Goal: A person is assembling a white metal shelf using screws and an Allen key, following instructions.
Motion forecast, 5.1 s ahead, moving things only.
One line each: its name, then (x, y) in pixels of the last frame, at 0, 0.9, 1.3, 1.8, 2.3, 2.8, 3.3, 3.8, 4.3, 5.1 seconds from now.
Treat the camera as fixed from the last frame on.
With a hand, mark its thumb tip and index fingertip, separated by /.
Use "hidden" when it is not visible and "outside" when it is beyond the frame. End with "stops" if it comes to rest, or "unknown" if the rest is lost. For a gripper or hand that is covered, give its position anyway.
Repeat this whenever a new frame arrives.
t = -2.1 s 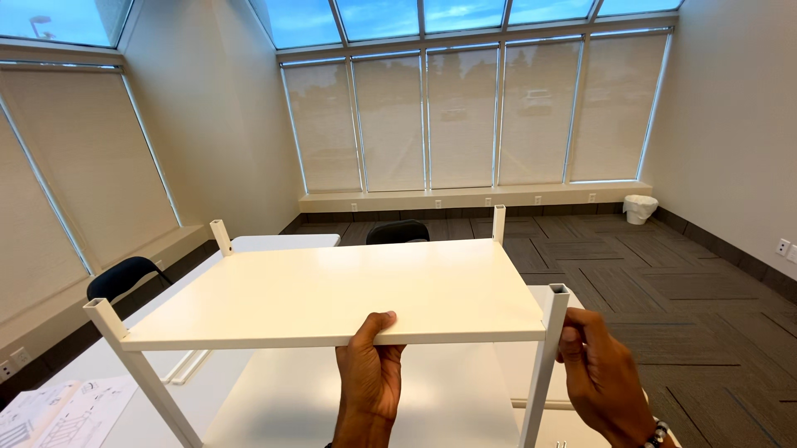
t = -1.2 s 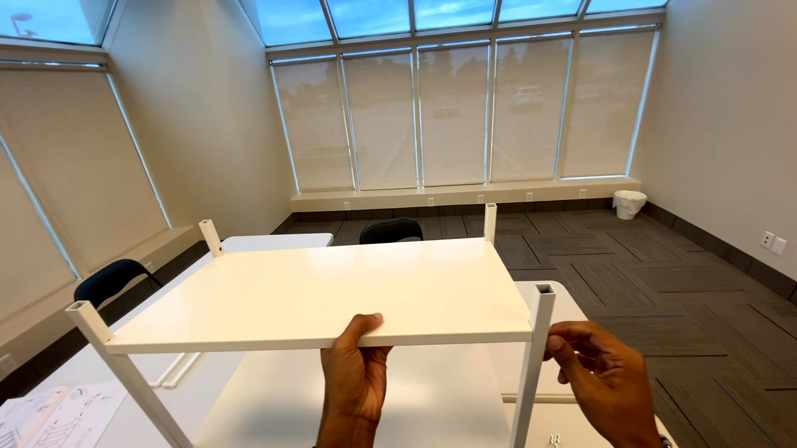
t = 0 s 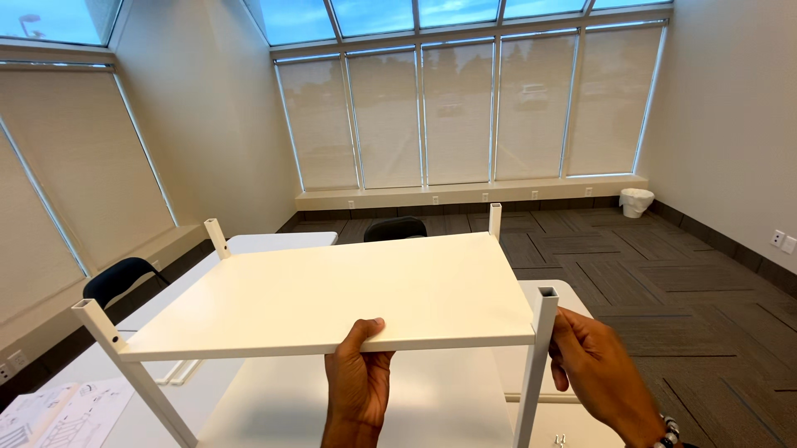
white metal shelf panel: (342, 296) (351, 309) (351, 309) (351, 309) (351, 309) (351, 309) (351, 309) (351, 309) (351, 309) (391, 303)
silver screw: hidden (561, 447) (561, 447) (561, 447) (561, 447) (565, 446) (591, 447) outside (601, 310) (513, 238)
left hand: (380, 322)/(369, 330) (492, 374)/(492, 368) outside outside outside outside outside outside (586, 331)/(591, 348) (463, 234)/(430, 261)
right hand: (551, 310)/(546, 359) (584, 357)/(593, 415) (662, 415)/outside outside outside outside outside outside (589, 326)/(587, 329) (511, 246)/(503, 245)

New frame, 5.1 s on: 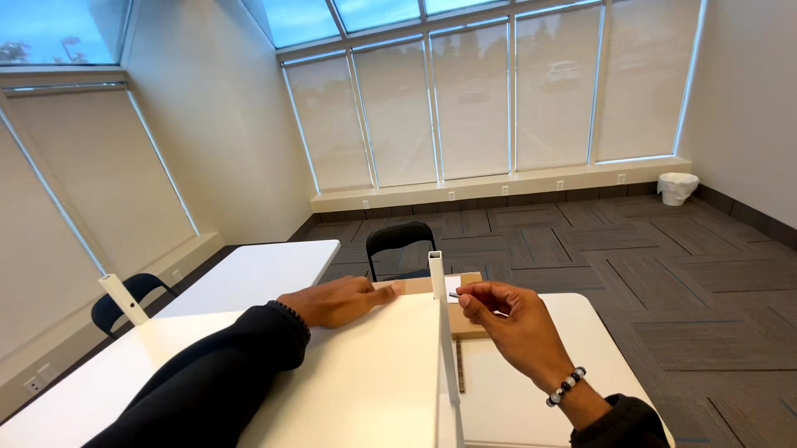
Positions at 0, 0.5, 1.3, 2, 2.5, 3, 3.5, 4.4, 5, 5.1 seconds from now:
white metal shelf panel: (299, 380) (293, 371) (288, 374) (288, 380) (274, 390) (276, 394) (276, 397) (274, 393) (285, 382) (286, 385)
silver screw: (455, 295) (438, 288) (439, 291) (435, 296) (431, 292) hidden hidden hidden hidden hidden
left hand: (397, 282)/(364, 313) (397, 269)/(368, 302) (393, 272)/(357, 307) (390, 273)/(364, 302) (389, 260)/(353, 304) (389, 260)/(353, 307) (390, 261)/(353, 309) (392, 269)/(362, 305) stops
right hand: (461, 299)/(455, 293) (443, 298)/(444, 285) (447, 295)/(449, 294) (447, 295)/(447, 300) (446, 282)/(447, 310) (445, 275)/(449, 319) (445, 278)/(446, 315) (443, 288)/(445, 301) (445, 294)/(444, 292) (446, 295)/(445, 295)

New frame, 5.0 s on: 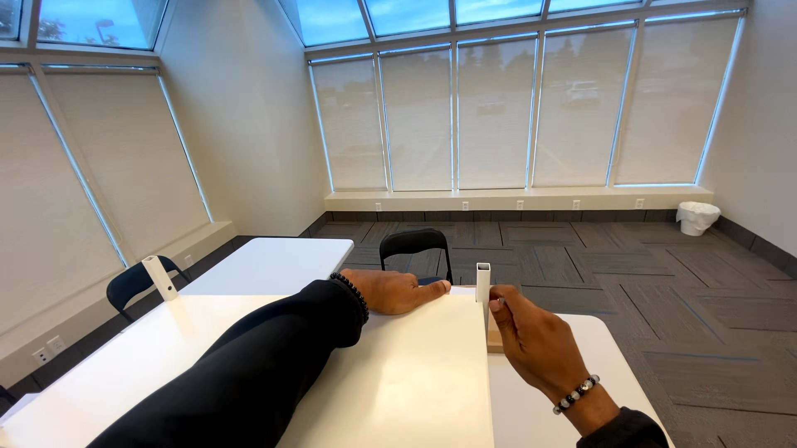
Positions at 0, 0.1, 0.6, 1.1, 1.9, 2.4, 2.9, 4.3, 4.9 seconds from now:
white metal shelf panel: (318, 380) (318, 382) (320, 381) (320, 382) (319, 382) (285, 366) stops
left hand: (452, 279)/(409, 308) (453, 280)/(410, 309) (451, 280)/(413, 299) (449, 281)/(410, 306) (454, 283)/(414, 305) (527, 321)/(495, 331) outside outside outside
right hand: (497, 305)/(492, 303) (497, 307)/(493, 306) (505, 298)/(504, 318) (495, 309)/(491, 309) (493, 287)/(515, 323) (541, 320)/(567, 382) outside outside outside

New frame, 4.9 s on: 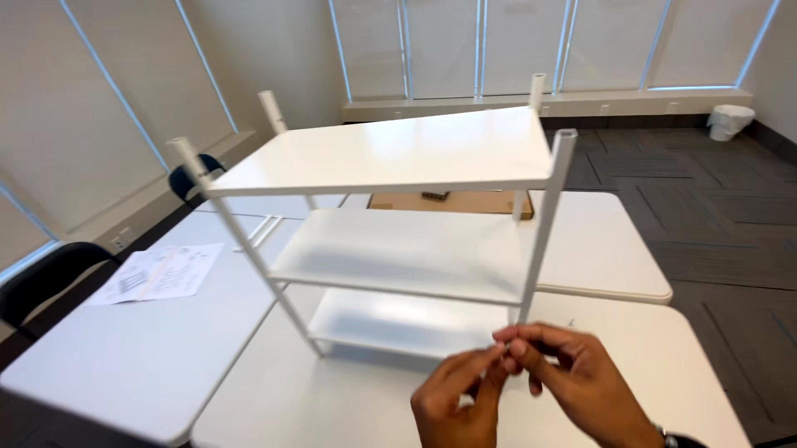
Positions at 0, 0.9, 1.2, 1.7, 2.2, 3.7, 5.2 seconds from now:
white metal shelf panel: (392, 152) (392, 152) (392, 152) (399, 171) (409, 167) (413, 166) (417, 168)
silver screw: (506, 348) (98, 278) (152, 234) (213, 202) (222, 190) (205, 178) (188, 172)
left hand: (509, 358)/(504, 346) (77, 287)/(83, 285) (134, 232)/(139, 231) (201, 195)/(212, 197) (222, 192)/(226, 188) (205, 181)/(213, 171) (193, 179)/(194, 169)
right hand: (513, 347)/(492, 339) (170, 200)/(182, 197) (216, 234)/(232, 235) (228, 230)/(280, 193) (228, 213)/(269, 180) (236, 214)/(273, 189) (243, 216)/(278, 188)

